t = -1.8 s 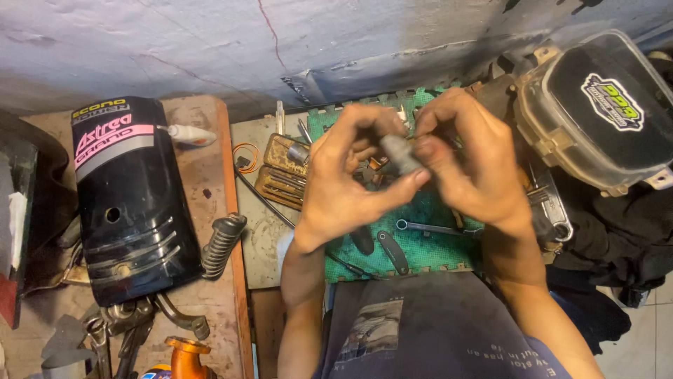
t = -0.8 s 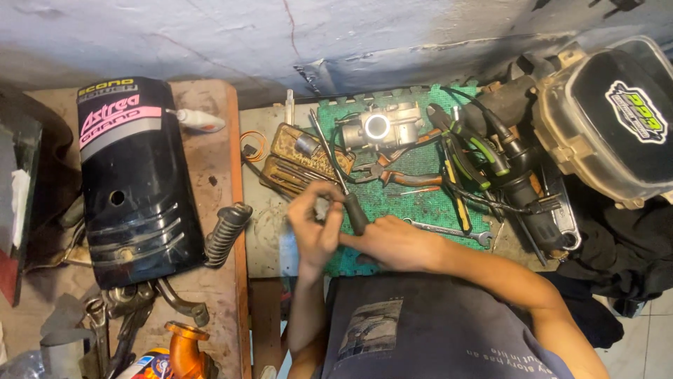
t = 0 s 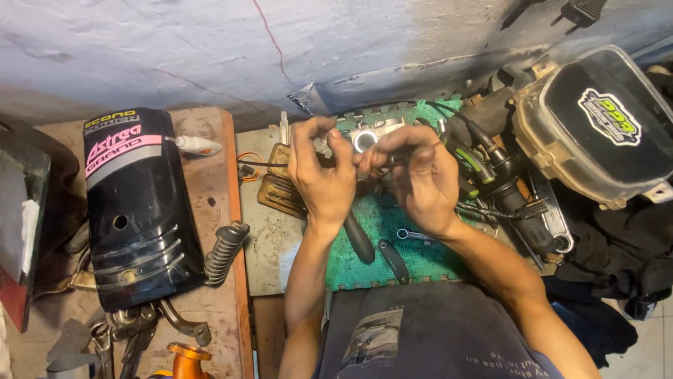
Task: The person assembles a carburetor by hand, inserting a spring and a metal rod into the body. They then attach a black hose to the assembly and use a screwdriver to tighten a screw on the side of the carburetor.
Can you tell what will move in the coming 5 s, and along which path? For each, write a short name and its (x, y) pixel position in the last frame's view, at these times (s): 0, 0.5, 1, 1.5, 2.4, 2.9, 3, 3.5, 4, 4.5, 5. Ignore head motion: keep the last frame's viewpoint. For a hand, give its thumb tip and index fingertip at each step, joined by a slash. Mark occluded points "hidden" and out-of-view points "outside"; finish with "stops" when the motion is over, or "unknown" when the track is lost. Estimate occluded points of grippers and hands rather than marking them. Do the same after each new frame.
grey metal carburetor top cap: (327, 158) (354, 136) (338, 150) (355, 168) (437, 157) (442, 173) (443, 173) (457, 182) (449, 168) (422, 203) (410, 220)
black throttle cable: (271, 164) (260, 163) (254, 180) (249, 188) (292, 203) (300, 212) (298, 209) (301, 210) (313, 203) (313, 199) (311, 217)
left hand: (333, 131)/(327, 122) (362, 148)/(337, 108) (344, 174)/(326, 125) (362, 188)/(366, 122) (446, 175)/(427, 109) (467, 138)/(470, 129) (480, 134)/(483, 118) (510, 129)/(508, 113) (480, 190)/(472, 137) (439, 196)/(434, 176) (429, 212)/(424, 203)
right hand: (422, 157)/(388, 148) (460, 134)/(442, 142) (410, 176)/(408, 181) (410, 173)/(409, 175) (432, 172)/(440, 161) (433, 185)/(430, 146) (443, 175)/(431, 149) (463, 165)/(475, 141) (473, 154)/(474, 157) (441, 184)/(450, 179) (432, 196)/(434, 189)

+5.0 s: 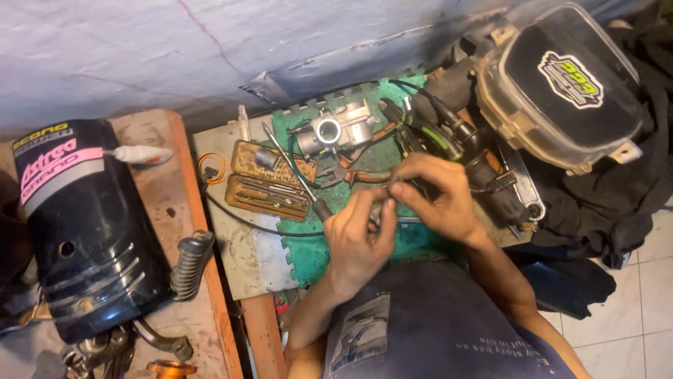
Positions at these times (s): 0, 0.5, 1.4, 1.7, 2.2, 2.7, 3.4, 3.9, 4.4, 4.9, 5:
grey metal carburetor top cap: (375, 215) (386, 232) (322, 221) (281, 195) (250, 224) (266, 249) (322, 174) (326, 145) (333, 140) (334, 156) (329, 158)
black throttle cable: (263, 228) (259, 241) (253, 261) (249, 255) (227, 276) (191, 269) (220, 228) (209, 211) (211, 204) (216, 215) (215, 216)
long metal coil spring: hidden hidden hidden hidden hidden hidden (461, 102) (397, 106) (380, 106) (369, 127) (364, 125)
small white plastic spring retainer: hidden hidden hidden hidden hidden hidden (532, 67) (448, 63) (432, 75) (417, 99) (409, 93)
left hand: (394, 205)/(387, 195) (400, 209)/(403, 211) (333, 203)/(331, 196) (291, 174)/(292, 168) (256, 201)/(259, 201) (256, 226)/(252, 217) (353, 145)/(350, 137) (356, 144)/(331, 113) (355, 153)/(328, 107) (356, 151)/(346, 124) (361, 145)/(346, 124)
right hand: (395, 187)/(397, 180) (450, 157)/(450, 152) (425, 159)/(427, 149) (456, 143)/(457, 134) (315, 195)/(295, 178) (296, 201)/(286, 181) (509, 88)/(495, 71) (420, 91)/(453, 23) (398, 93)/(450, 62) (392, 127)/(439, 76) (393, 131)/(427, 72)

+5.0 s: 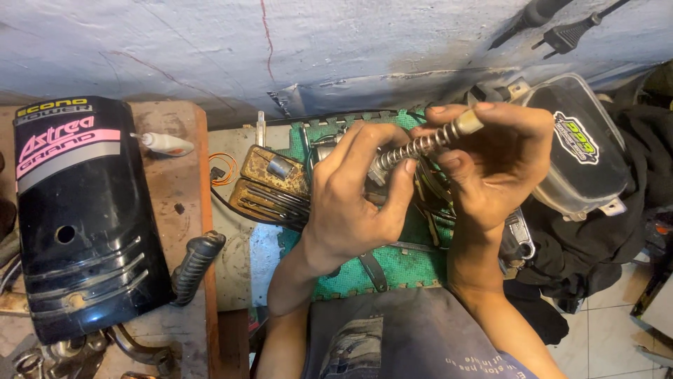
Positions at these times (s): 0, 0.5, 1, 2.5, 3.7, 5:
black throttle cable: (252, 216) (250, 223) (249, 221) (264, 210) (241, 232) (243, 235)
long metal coil spring: (419, 145) (407, 152) (405, 157) (406, 150) (426, 158) (409, 167)
small white plastic spring retainer: (468, 123) (448, 143) (440, 155) (434, 172) (455, 142) (435, 169)
left hand: (409, 164)/(402, 142) (419, 159)/(406, 138) (414, 164)/(400, 144) (409, 167)/(405, 139) (418, 178)/(406, 160) (408, 175)/(396, 156)
right hand: (451, 155)/(484, 107) (450, 155)/(476, 135) (432, 164)/(461, 144) (418, 188)/(454, 170) (453, 147)/(477, 126) (430, 179)/(452, 154)

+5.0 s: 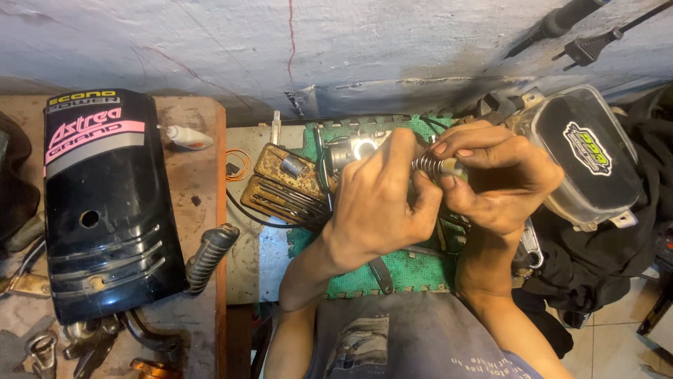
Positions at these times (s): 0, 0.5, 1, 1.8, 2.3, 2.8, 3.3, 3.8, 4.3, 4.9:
grey metal carburetor top cap: hidden hidden hidden hidden (410, 165) (434, 157) (446, 172) (448, 168) (448, 172) (449, 180)
black throttle cable: (263, 222) (272, 214) (273, 204) (283, 207) (285, 208) (284, 197) (288, 191) (294, 192) (291, 196) (285, 196)
long metal coil spring: (426, 164) (417, 139) (410, 129) (407, 131) (441, 140) (467, 129) (468, 140) (462, 146) (479, 139) (482, 145)
small white plastic spring retainer: (451, 167) (441, 137) (429, 138) (429, 134) (482, 112) (517, 106) (500, 106) (484, 120) (521, 103) (525, 100)
left hand: (424, 172)/(414, 153) (422, 150)/(413, 130) (410, 138)/(415, 117) (408, 140)/(412, 118) (442, 161)/(435, 135) (433, 174)/(452, 117) (436, 190)/(449, 114) (446, 189)/(457, 121) (439, 189)/(471, 130) (428, 191)/(462, 149)
right hand: (445, 176)/(469, 153) (437, 147)/(457, 129) (422, 142)/(447, 135) (418, 144)/(447, 132) (483, 120)/(501, 111) (516, 117)/(542, 100) (505, 117)/(519, 101) (489, 133)/(496, 120) (529, 111)/(539, 102) (545, 99)/(537, 101)

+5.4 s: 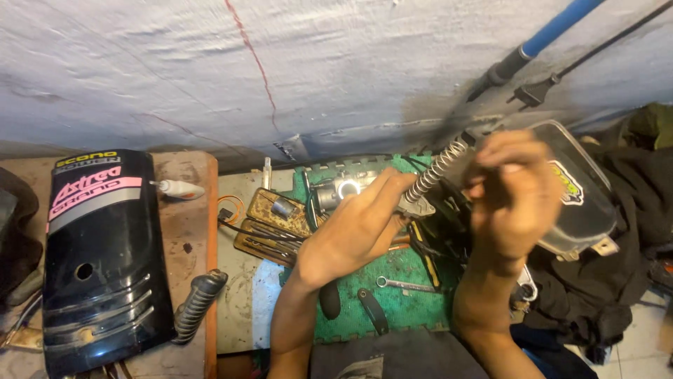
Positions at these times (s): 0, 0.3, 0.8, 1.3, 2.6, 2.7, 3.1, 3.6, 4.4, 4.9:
grey metal carburetor top cap: (416, 204) (401, 196) (387, 186) (375, 189) (376, 199) (375, 201) (383, 201) (383, 204) hidden hidden
black throttle cable: (263, 237) (254, 238) (255, 240) (255, 246) (262, 234) (262, 239) (263, 238) (265, 237) (273, 226) (273, 219)
long metal coil spring: (436, 171) (428, 170) (416, 162) (404, 170) (396, 182) (397, 185) (406, 181) (404, 187) (396, 187) (410, 183)
left hand: (398, 222)/(414, 179) (396, 213)/(405, 172) (403, 195)/(392, 165) (390, 192)/(378, 162) (416, 196)/(407, 164) (416, 196)/(401, 159) (421, 206)/(400, 152) (425, 209)/(410, 156) (416, 187)/(398, 169) (424, 194)/(412, 165)
right hand: (507, 165)/(493, 166) (430, 171)/(422, 165) (424, 160)/(413, 151) (408, 173)/(396, 157) (404, 192)/(405, 164) (399, 196)/(402, 171) (409, 186)/(401, 174) (415, 205)/(414, 180) (414, 201)/(407, 180) (426, 177)/(419, 171)

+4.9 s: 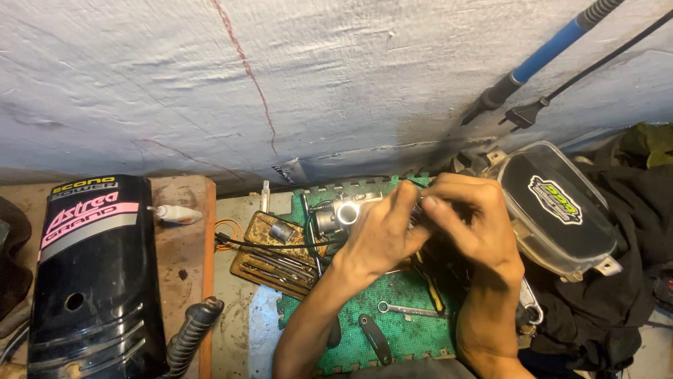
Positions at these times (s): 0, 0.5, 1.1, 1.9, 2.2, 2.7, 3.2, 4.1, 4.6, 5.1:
black throttle cable: (282, 246) (276, 272) (274, 280) (291, 261) (287, 263) (283, 273) (282, 273) (287, 274) (288, 249) (286, 248)
long metal coil spring: (416, 211) (418, 216) (420, 223) (422, 231) hidden hidden hidden hidden (401, 236) (401, 240)
small white plastic spring retainer: hidden hidden hidden hidden hidden hidden hidden hidden (458, 188) (447, 208)
left hand: (431, 220)/(417, 193) (420, 238)/(410, 223) (425, 229)/(419, 210) (439, 226)/(430, 212) (431, 230)/(432, 218) (420, 248)/(418, 242) (417, 241)/(419, 239) (404, 235)/(405, 221) (416, 227)/(414, 218) (420, 234)/(418, 223)
right hand: (432, 205)/(425, 199) (428, 218)/(423, 205) (425, 217)/(435, 219) (436, 203)/(440, 212) (438, 200)/(444, 217) (435, 208)/(444, 226) (434, 211)/(437, 223) (427, 212)/(438, 227) (461, 201)/(460, 158) (453, 214)/(455, 190)

